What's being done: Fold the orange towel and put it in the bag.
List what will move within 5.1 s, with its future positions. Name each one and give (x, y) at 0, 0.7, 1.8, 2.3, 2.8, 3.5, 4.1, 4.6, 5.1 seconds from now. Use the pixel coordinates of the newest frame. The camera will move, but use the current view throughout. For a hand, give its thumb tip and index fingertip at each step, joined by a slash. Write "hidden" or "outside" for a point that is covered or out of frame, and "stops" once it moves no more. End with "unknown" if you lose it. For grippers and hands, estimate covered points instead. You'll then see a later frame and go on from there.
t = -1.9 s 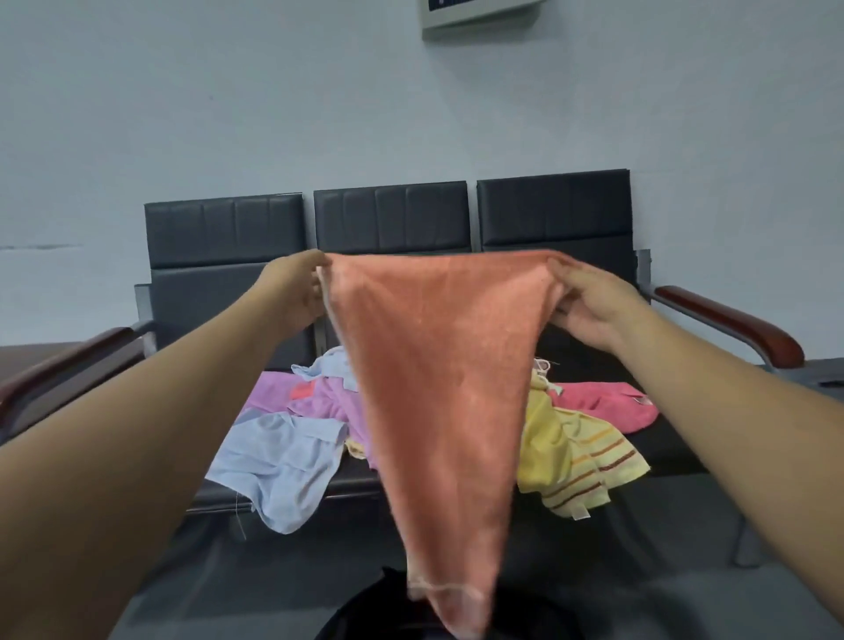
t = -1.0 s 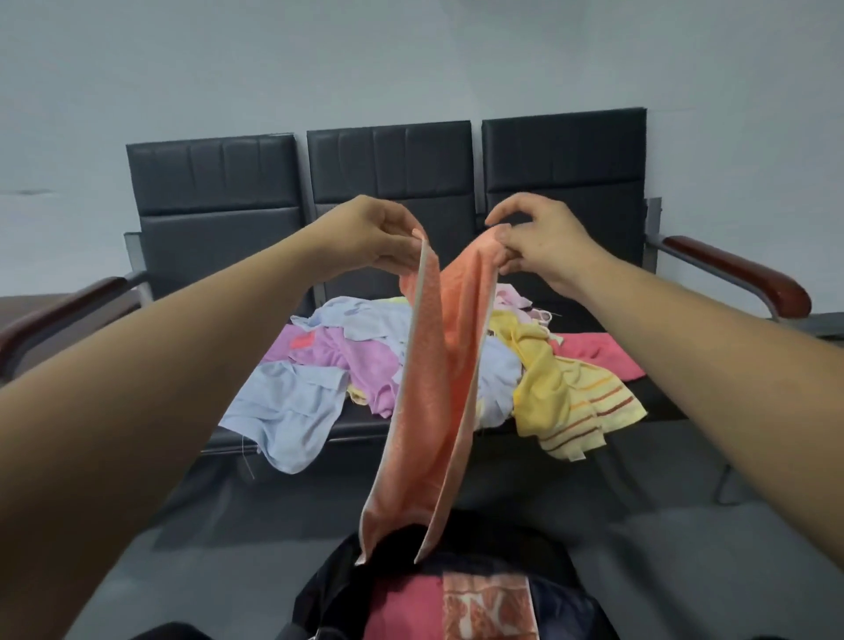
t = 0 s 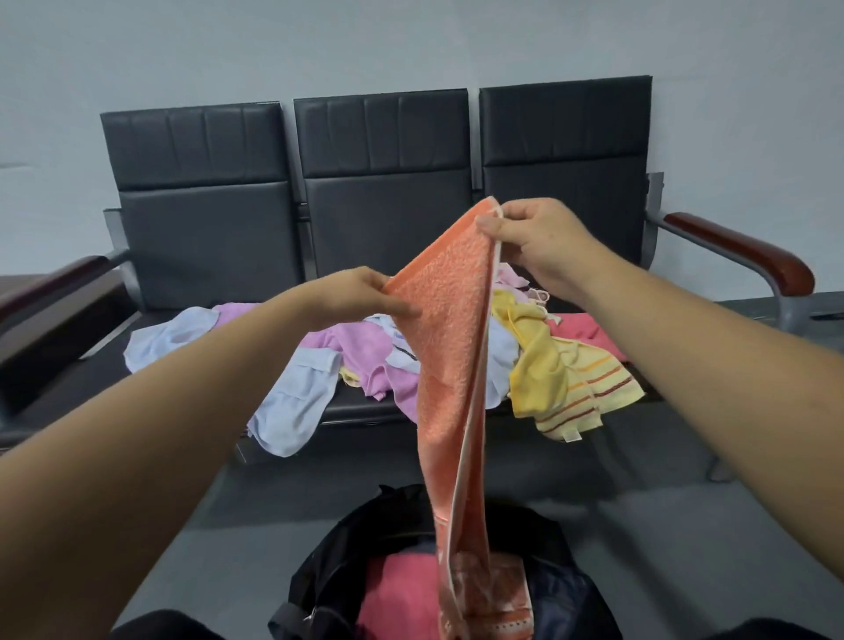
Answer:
orange towel with leaf border: (452, 383) (441, 382) (419, 415) (449, 406) (396, 407) (398, 389) (418, 388) (416, 388) (409, 368)
left hand: (425, 315)/(420, 312) (393, 235)/(396, 244) (394, 325)/(421, 329) (415, 382)/(422, 381) (381, 323)/(392, 318) (379, 312)/(390, 312) (374, 341)/(380, 326) (370, 335)/(373, 321) (365, 319)/(362, 307)
right hand: (477, 225)/(476, 242) (486, 257)/(481, 257) (458, 365)/(448, 357) (461, 332)/(459, 327) (447, 339)/(437, 333) (452, 329)/(438, 323) (464, 319)/(458, 314) (466, 318)/(458, 310) (460, 312)/(462, 295)

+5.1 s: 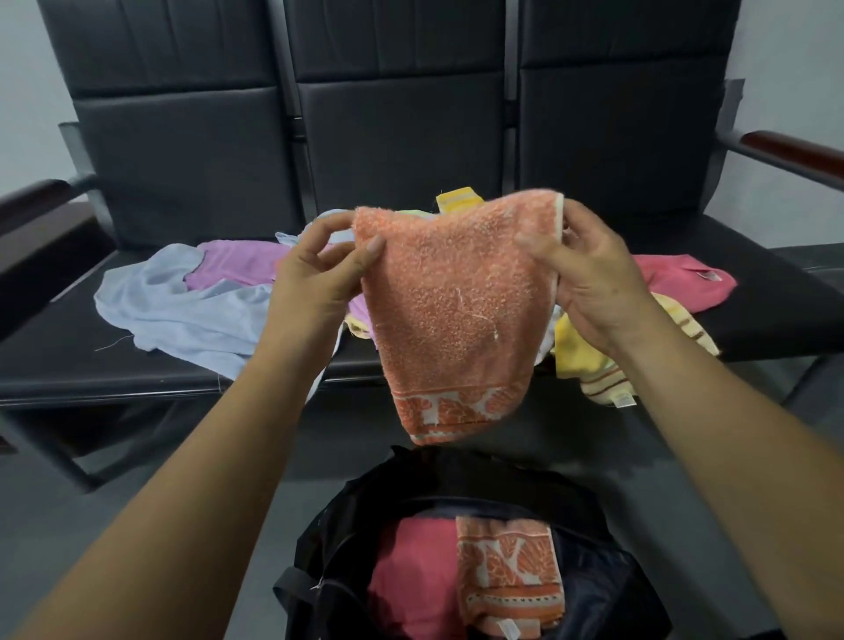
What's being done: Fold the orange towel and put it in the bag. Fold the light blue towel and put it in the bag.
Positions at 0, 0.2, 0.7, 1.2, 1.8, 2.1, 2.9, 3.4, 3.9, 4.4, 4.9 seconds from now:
orange towel with leaf border: (459, 314) (464, 311) (454, 331) (465, 347) (452, 324) (456, 408) (432, 553) (421, 562) (420, 547) stops
plain light blue towel: (472, 240) (472, 240) (472, 240) (472, 240) (472, 240) (472, 240) (472, 240) (472, 240) (472, 240) (472, 240) (484, 267)
left hand: (380, 244)/(376, 228) (397, 242)/(367, 201) (411, 268)/(421, 273) (401, 313)/(403, 300) (381, 269)/(388, 263) (411, 385)/(410, 352) (400, 540)/(398, 510) (396, 546)/(382, 538) (397, 410)/(402, 418) (407, 278)/(405, 262) (416, 262)/(411, 256)
right hand: (518, 237)/(520, 212) (510, 242)/(522, 202) (537, 253)/(497, 274) (511, 279)/(501, 274) (514, 264)/(511, 256) (480, 377)/(486, 357) (452, 526)/(456, 512) (452, 541)/(459, 524) (462, 416)/(465, 419) (471, 272)/(485, 260) (499, 231)/(505, 238)

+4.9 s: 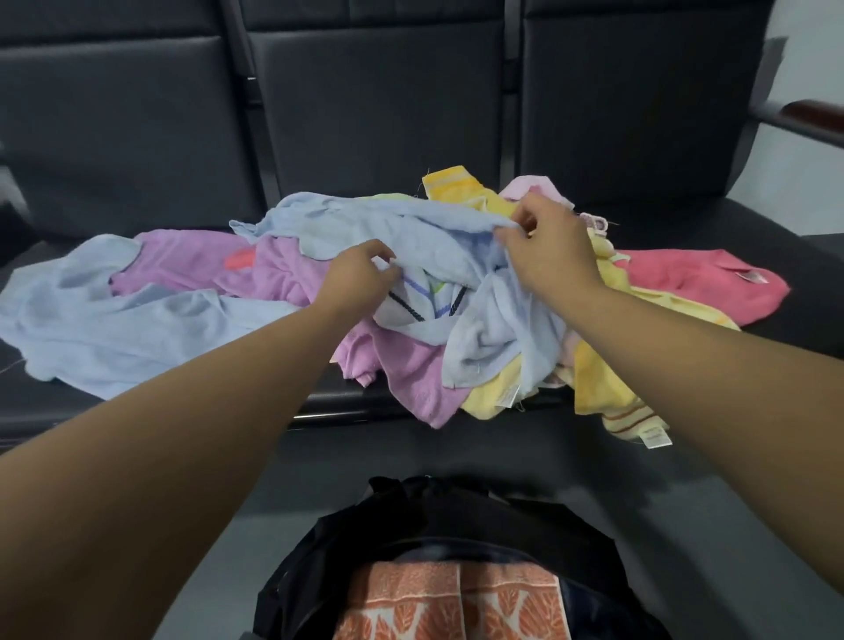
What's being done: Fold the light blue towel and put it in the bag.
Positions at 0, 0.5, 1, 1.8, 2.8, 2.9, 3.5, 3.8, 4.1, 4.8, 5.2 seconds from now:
plain light blue towel: (494, 297) (752, 326) hidden hidden hidden hidden hidden hidden hidden hidden hidden
left hand: (395, 266)/(389, 256) (435, 186)/(419, 195) (456, 178)/(457, 146) (471, 189)/(460, 174) outside/(415, 63) outside/(362, 64) outside/(93, 19) outside outside outside/(515, 10) (472, 263)/(438, 267)
right hand: (504, 226)/(513, 235) (570, 69)/(583, 77) (696, 12)/outside (661, 164)/(686, 170) (598, 316)/(653, 315) (634, 325)/(694, 329) (794, 53)/(821, 29) outside outside (557, 71)/(537, 78) outside

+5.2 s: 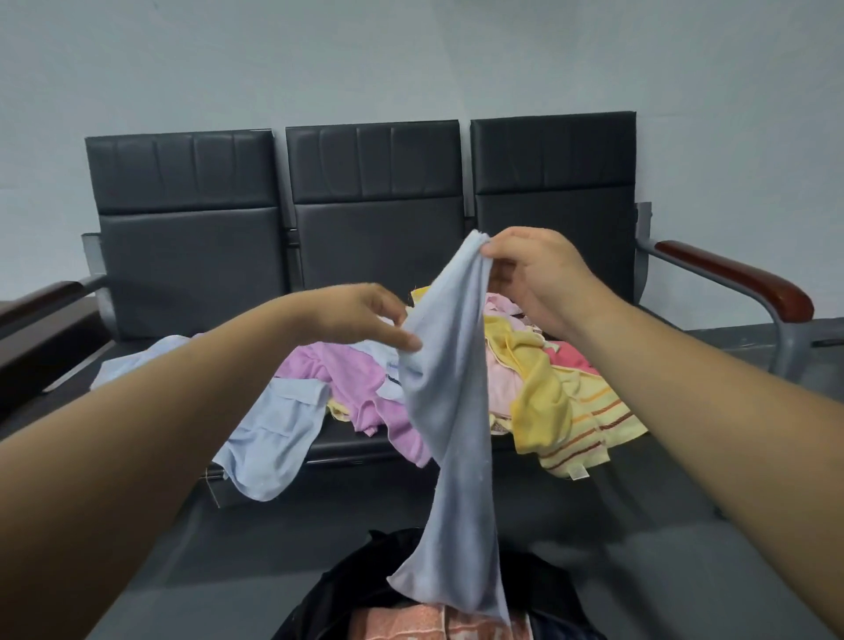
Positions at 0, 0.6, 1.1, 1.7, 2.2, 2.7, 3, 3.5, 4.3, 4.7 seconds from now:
plain light blue towel: (458, 429) (456, 398) (455, 408) (447, 403) (442, 436) (440, 432) (474, 438) (428, 453) (459, 446) (439, 436)
left hand: (421, 345)/(409, 347) (405, 229)/(391, 225) (393, 221)/(381, 231) (446, 335)/(449, 335) (423, 305)/(456, 314) (411, 338)/(425, 338) (429, 427)/(429, 428) (398, 365)/(424, 370) (389, 365)/(400, 371) (383, 362)/(388, 370)
right hand: (481, 258)/(483, 263) (530, 228)/(524, 222) (519, 242)/(508, 236) (471, 230)/(467, 220) (484, 294)/(460, 308) (480, 356)/(466, 347) (482, 352)/(475, 345) (468, 388)/(456, 378) (495, 349)/(479, 343) (494, 354)/(487, 349)

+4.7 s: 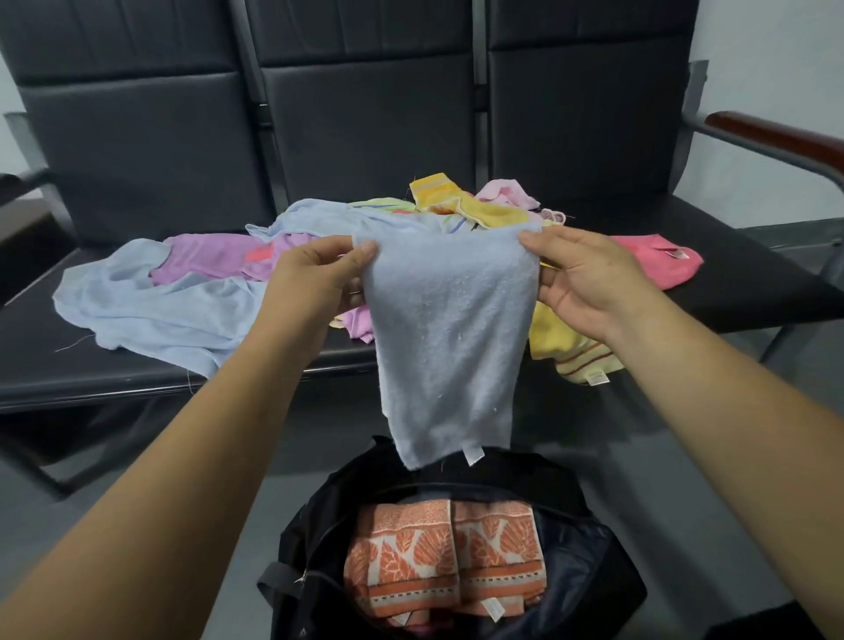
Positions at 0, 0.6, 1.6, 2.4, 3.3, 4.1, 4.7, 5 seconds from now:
plain light blue towel: (448, 340) (456, 348) (467, 358) (445, 349) (468, 364) (480, 360) (493, 442) (497, 496)
left hand: (376, 248)/(383, 258) (380, 260)/(372, 272) (430, 259)/(430, 263) (411, 262)/(424, 258) (423, 308)/(424, 308) (438, 320)/(433, 317) (452, 404)/(453, 379) (456, 455)/(457, 428)
right hand: (519, 238)/(509, 234) (515, 240)/(512, 237) (429, 321)/(456, 221) (485, 298)/(476, 265) (513, 307)/(512, 297) (536, 320)/(538, 319) (540, 396)/(533, 402) (528, 452)/(531, 465)

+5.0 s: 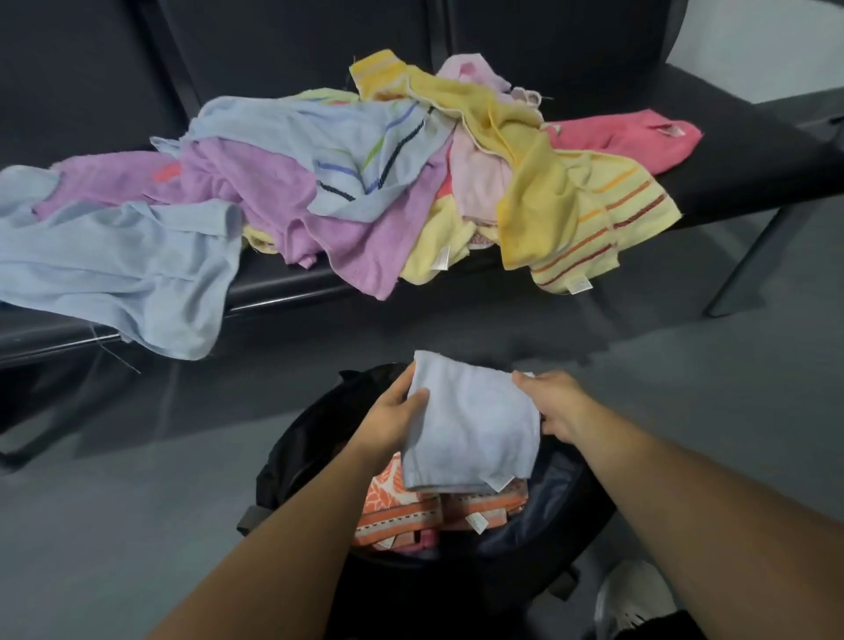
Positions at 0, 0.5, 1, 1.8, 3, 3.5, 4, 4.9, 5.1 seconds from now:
plain light blue towel: (471, 425) (468, 453) (469, 465) (474, 464) (474, 464) (474, 464) (474, 464) hidden hidden
light blue towel with stripes: (343, 145) (343, 145) (343, 145) (343, 145) (336, 128) (387, 211) (407, 182) (426, 287) (430, 284)
left hand: (426, 385)/(425, 355) (435, 437)/(430, 424) (439, 485)/(424, 457) (383, 186)/(388, 180) outside outside/(190, 12) outside outside outside
right hand: (506, 372)/(509, 385) (494, 416)/(499, 429) (500, 464)/(517, 464) (481, 161)/(486, 167) outside (457, 68)/(467, 44) outside outside outside

